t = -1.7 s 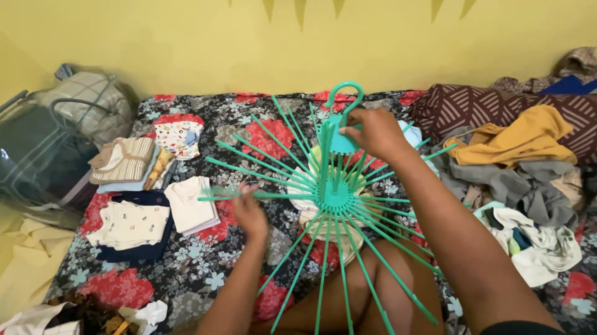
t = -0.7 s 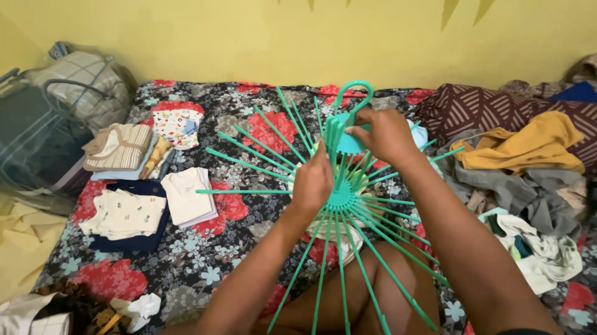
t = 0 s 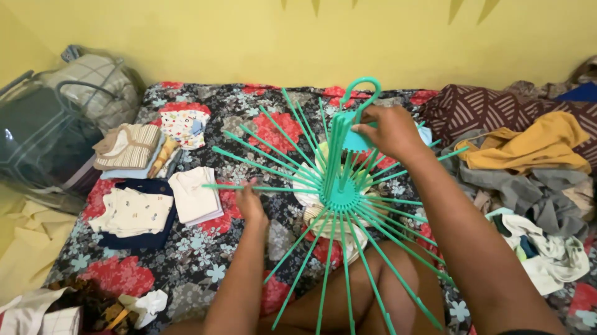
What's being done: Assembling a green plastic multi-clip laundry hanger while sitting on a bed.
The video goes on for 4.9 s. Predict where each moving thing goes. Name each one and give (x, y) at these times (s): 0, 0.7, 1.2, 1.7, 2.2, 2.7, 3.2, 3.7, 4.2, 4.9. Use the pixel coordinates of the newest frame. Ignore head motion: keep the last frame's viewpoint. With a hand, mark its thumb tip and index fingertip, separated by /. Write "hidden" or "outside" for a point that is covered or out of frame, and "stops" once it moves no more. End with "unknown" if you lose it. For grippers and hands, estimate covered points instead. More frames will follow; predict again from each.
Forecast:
left hand: (249, 182)/(251, 179) (326, 144)/(326, 138) (322, 148)/(324, 141) (276, 153)/(276, 150) (330, 139)/(331, 131) (333, 144)/(334, 136) (312, 148)/(310, 138) (373, 153)/(335, 111) (355, 153)/(334, 120) (302, 155)/(292, 143)
right hand: (353, 129)/(361, 121) (355, 130)/(360, 122) (358, 131)/(363, 122) (364, 131)/(365, 121) (365, 130)/(368, 121) (366, 132)/(369, 123) (373, 129)/(371, 115) (395, 130)/(404, 98) (414, 143)/(417, 135) (360, 128)/(358, 111)

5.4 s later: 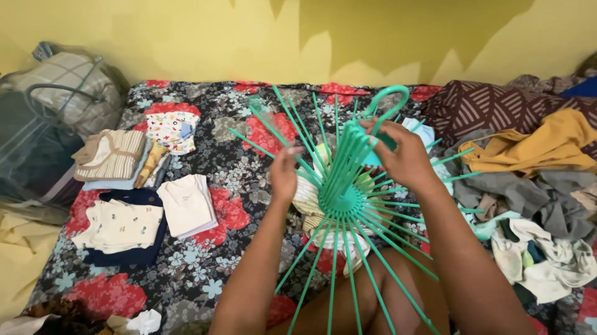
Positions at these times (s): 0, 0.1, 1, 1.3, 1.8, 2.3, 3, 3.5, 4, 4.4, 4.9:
green plastic multi-arm laundry hanger: (345, 190) (343, 191) (354, 189) (349, 191) (346, 189) (350, 187) (350, 187) (347, 190) (354, 189) (346, 190) (357, 188)
left hand: (288, 153)/(292, 146) (322, 150)/(324, 140) (353, 161)/(335, 131) (325, 150)/(324, 134) (283, 141)/(288, 140) (317, 142)/(326, 130) (302, 139)/(317, 136) (297, 144)/(301, 147) (316, 126)/(316, 119) (313, 159)/(312, 162) (321, 130)/(326, 122)
right hand: (369, 142)/(366, 129) (370, 143)/(369, 133) (366, 144)/(365, 126) (363, 142)/(365, 127) (357, 143)/(358, 126) stops

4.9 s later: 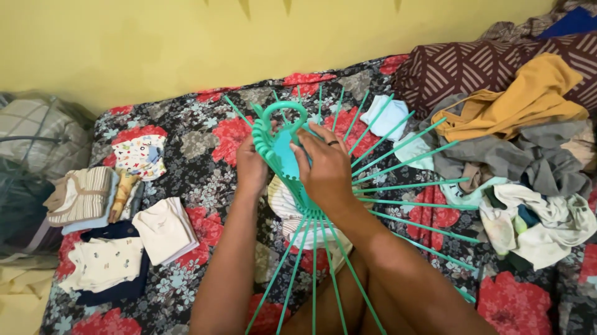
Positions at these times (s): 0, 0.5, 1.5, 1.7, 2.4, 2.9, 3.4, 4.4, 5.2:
left hand: (268, 137)/(273, 127) (254, 140)/(276, 131) (285, 155)/(287, 153) (280, 149)/(282, 144) (258, 140)/(280, 137) (289, 154)/(296, 152) (275, 139)/(289, 135) (278, 129)/(291, 120) (259, 126)/(292, 118)

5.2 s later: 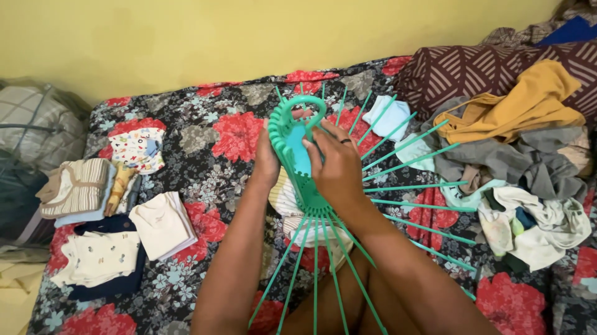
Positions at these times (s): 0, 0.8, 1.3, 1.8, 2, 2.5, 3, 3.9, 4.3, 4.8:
left hand: (265, 120)/(298, 112) (294, 161)/(287, 116) (293, 168)/(284, 122) (296, 168)/(284, 122) (294, 168)/(282, 123) (295, 170)/(292, 126) (297, 170)/(295, 130) (283, 170)/(289, 136) (284, 171)/(286, 131) (285, 162)/(282, 128)
right hand: (307, 143)/(312, 130) (322, 122)/(316, 116) (308, 142)/(297, 132) (308, 153)/(300, 139) (311, 152)/(304, 137) (320, 139)/(314, 140) (321, 137)/(314, 135) (307, 136)/(300, 140) (313, 148)/(309, 143) (338, 116)/(307, 115)

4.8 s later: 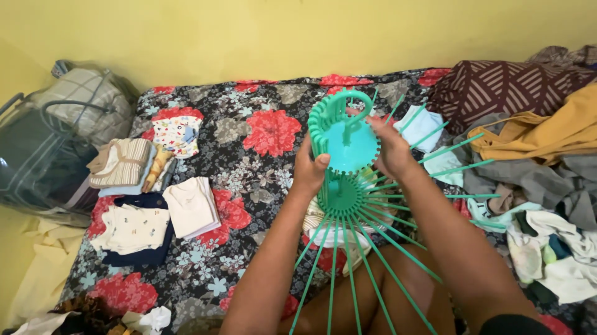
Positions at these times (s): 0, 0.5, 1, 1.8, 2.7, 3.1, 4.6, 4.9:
left hand: (326, 158)/(323, 126) (322, 161)/(324, 126) (318, 156)/(323, 128) (320, 153)/(324, 123) (321, 159)/(328, 129) (338, 143)/(314, 105) (330, 145)/(317, 111) (328, 147)/(319, 114)
right hand: (382, 119)/(351, 116) (351, 134)/(342, 115) (359, 117)/(343, 119) (352, 132)/(354, 106) (354, 131)/(349, 117) (363, 120)/(351, 111) (371, 134)/(362, 114) (362, 140)/(361, 117)

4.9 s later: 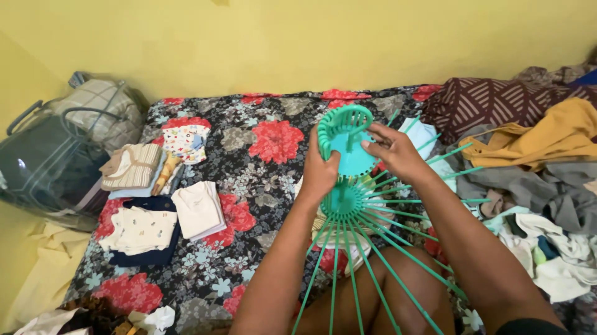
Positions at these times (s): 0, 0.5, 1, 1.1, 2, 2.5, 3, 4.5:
right hand: (366, 146)/(365, 125) (359, 142)/(357, 137) (369, 131)/(372, 118) (366, 138)/(370, 115) (369, 144)/(374, 122) (370, 144)/(369, 125) (383, 132)/(383, 126) (394, 159)/(414, 150)

